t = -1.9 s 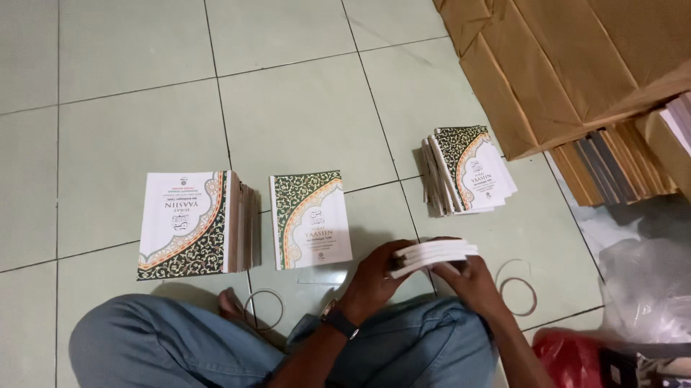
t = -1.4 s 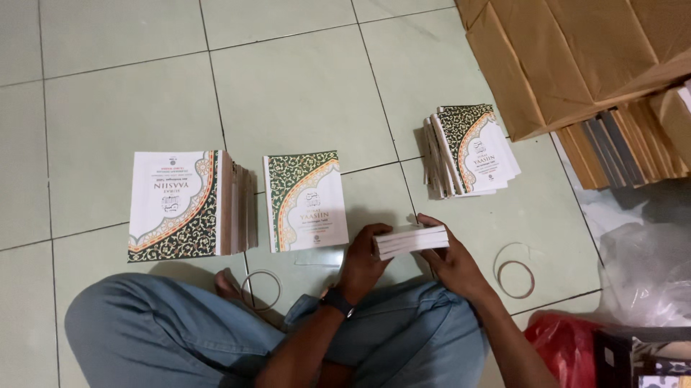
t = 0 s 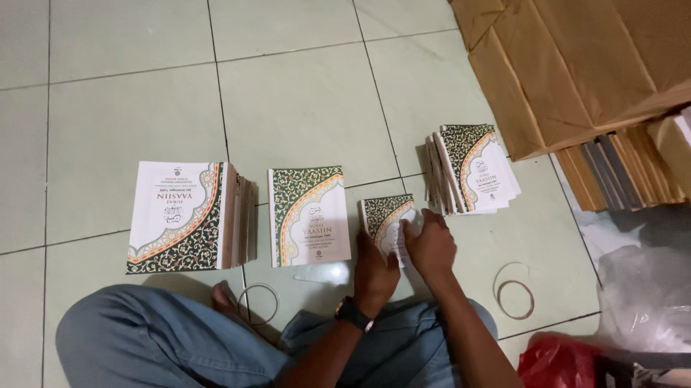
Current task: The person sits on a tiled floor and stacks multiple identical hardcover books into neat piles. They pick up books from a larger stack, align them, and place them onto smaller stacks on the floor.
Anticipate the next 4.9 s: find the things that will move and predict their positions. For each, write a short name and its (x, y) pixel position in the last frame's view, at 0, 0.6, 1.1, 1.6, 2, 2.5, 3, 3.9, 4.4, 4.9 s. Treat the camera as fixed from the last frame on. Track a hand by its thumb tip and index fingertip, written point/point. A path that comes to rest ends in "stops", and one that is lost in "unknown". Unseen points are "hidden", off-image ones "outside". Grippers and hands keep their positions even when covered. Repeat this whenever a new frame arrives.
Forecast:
bunch of green-and-white Yaasiin books: (477, 167) (478, 164) (477, 160) (483, 157) (488, 153) (431, 218) (317, 230) (311, 222) (408, 259) (419, 241)
left hand: (393, 259)/(364, 234) (414, 266)/(391, 234) (468, 180)/(467, 168) (479, 131)/(454, 162) (493, 174)/(456, 158) (397, 259)/(386, 226) (304, 264)/(279, 210) (309, 252)/(291, 220) (395, 286)/(388, 260) (407, 252)/(397, 249)
right hand: (408, 226)/(423, 217) (462, 201)/(475, 188) (477, 197)/(491, 177) (475, 200)/(488, 179) (474, 231)/(493, 190) (425, 253)/(447, 215) (323, 257)/(348, 191) (329, 249)/(317, 210) (423, 285)/(428, 263) (444, 259)/(452, 249)

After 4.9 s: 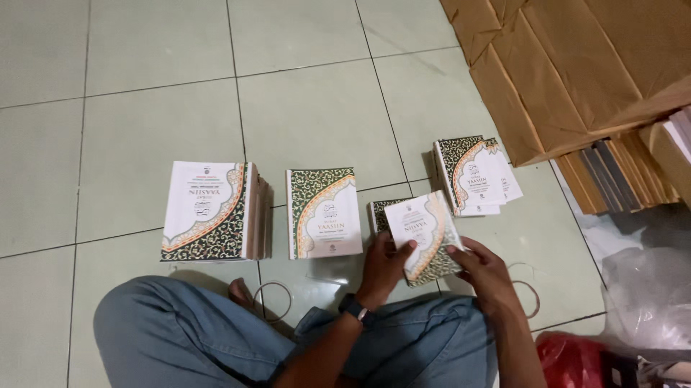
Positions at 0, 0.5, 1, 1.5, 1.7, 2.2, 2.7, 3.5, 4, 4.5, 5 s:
bunch of green-and-white Yaasiin books: (424, 237) (408, 230) (404, 228) (403, 223) (401, 225) (404, 226) (396, 220) stops
bunch of green-and-white Yaasiin books: (478, 175) (478, 175) (478, 175) (478, 175) (478, 175) (478, 175) (478, 175) (485, 161) (489, 181) (433, 239) (342, 234)
left hand: (414, 249)/(404, 246) (396, 239)/(386, 229) (390, 239)/(380, 222) (394, 232)/(374, 234) (388, 235)/(377, 234) (389, 212)/(376, 218) (398, 221)/(368, 217) (489, 171)/(476, 174) (497, 185)/(470, 170) (405, 276)/(390, 235) (303, 259)/(281, 219)
right hand: (449, 254)/(456, 246) (419, 251)/(428, 249) (416, 247)/(423, 244) (421, 227)/(426, 232) (424, 228)/(426, 234) (420, 205)/(417, 217) (425, 196)/(442, 188) (481, 190)/(496, 173) (495, 214)/(514, 196) (436, 272)/(453, 235) (341, 249)/(341, 215)

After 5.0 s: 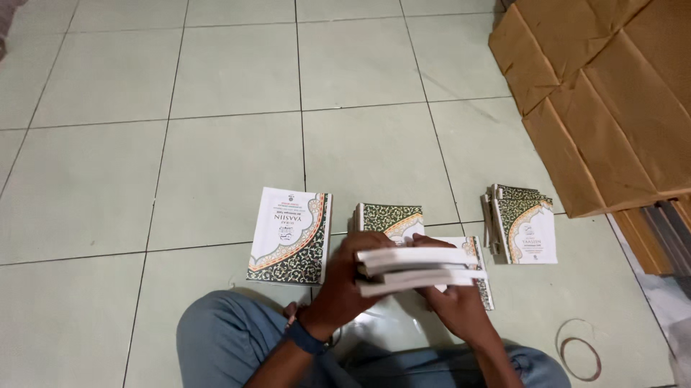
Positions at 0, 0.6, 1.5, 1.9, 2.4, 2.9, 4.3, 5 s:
bunch of green-and-white Yaasiin books: (419, 269) (412, 253) (526, 259) (486, 267) (484, 262) (481, 264) (481, 256) (481, 256)
bunch of green-and-white Yaasiin books: (525, 226) (525, 226) (525, 226) (525, 226) (525, 226) (525, 226) (525, 226) (529, 213)
left hand: (404, 292)/(383, 251) (408, 279)/(381, 241) (502, 273)/(471, 241) (456, 282)/(447, 271) (453, 279)/(435, 263) (444, 282)/(431, 266) (493, 304)/(460, 270) (490, 305)/(460, 270)
right hand: (419, 284)/(418, 251) (407, 278)/(417, 250) (514, 290)/(519, 270) (484, 286)/(491, 268) (483, 280)/(493, 263) (486, 283)/(496, 266) (498, 237)/(526, 234) (501, 235)/(525, 229)

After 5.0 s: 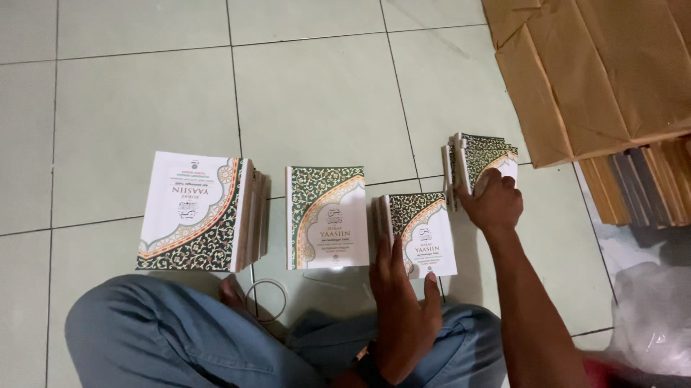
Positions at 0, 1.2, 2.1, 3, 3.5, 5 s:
bunch of green-and-white Yaasiin books: (487, 172) (494, 170) (503, 272) (469, 264) (471, 266) (439, 241)
left hand: (431, 283)/(400, 246) (512, 188)/(480, 171) (462, 285)/(451, 248) (438, 272)/(431, 248) (435, 273)/(432, 250) (421, 237)/(407, 229)
right hand: (459, 193)/(486, 186) (501, 203)/(510, 186) (473, 280)/(485, 247) (453, 276)/(485, 225) (467, 293)/(512, 214) (448, 255)/(456, 245)

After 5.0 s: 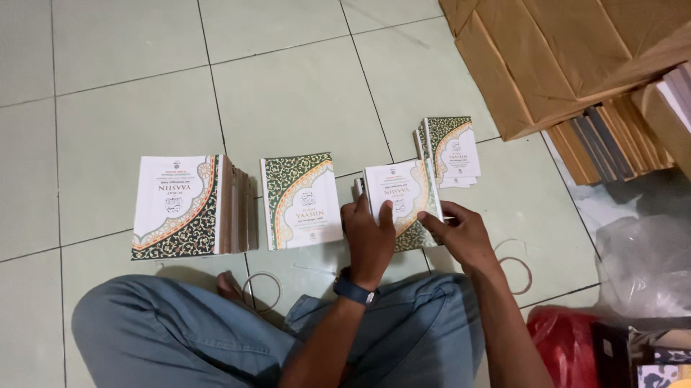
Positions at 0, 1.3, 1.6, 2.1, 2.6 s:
left hand: (387, 205)/(377, 202) (382, 221)/(360, 204) (380, 221)/(354, 204) (405, 236)/(369, 212) (406, 240)/(380, 208)
right hand: (419, 222)/(428, 213) (413, 220)/(421, 207) (412, 218)/(422, 194) (453, 170)/(466, 166) (433, 175)/(445, 175)

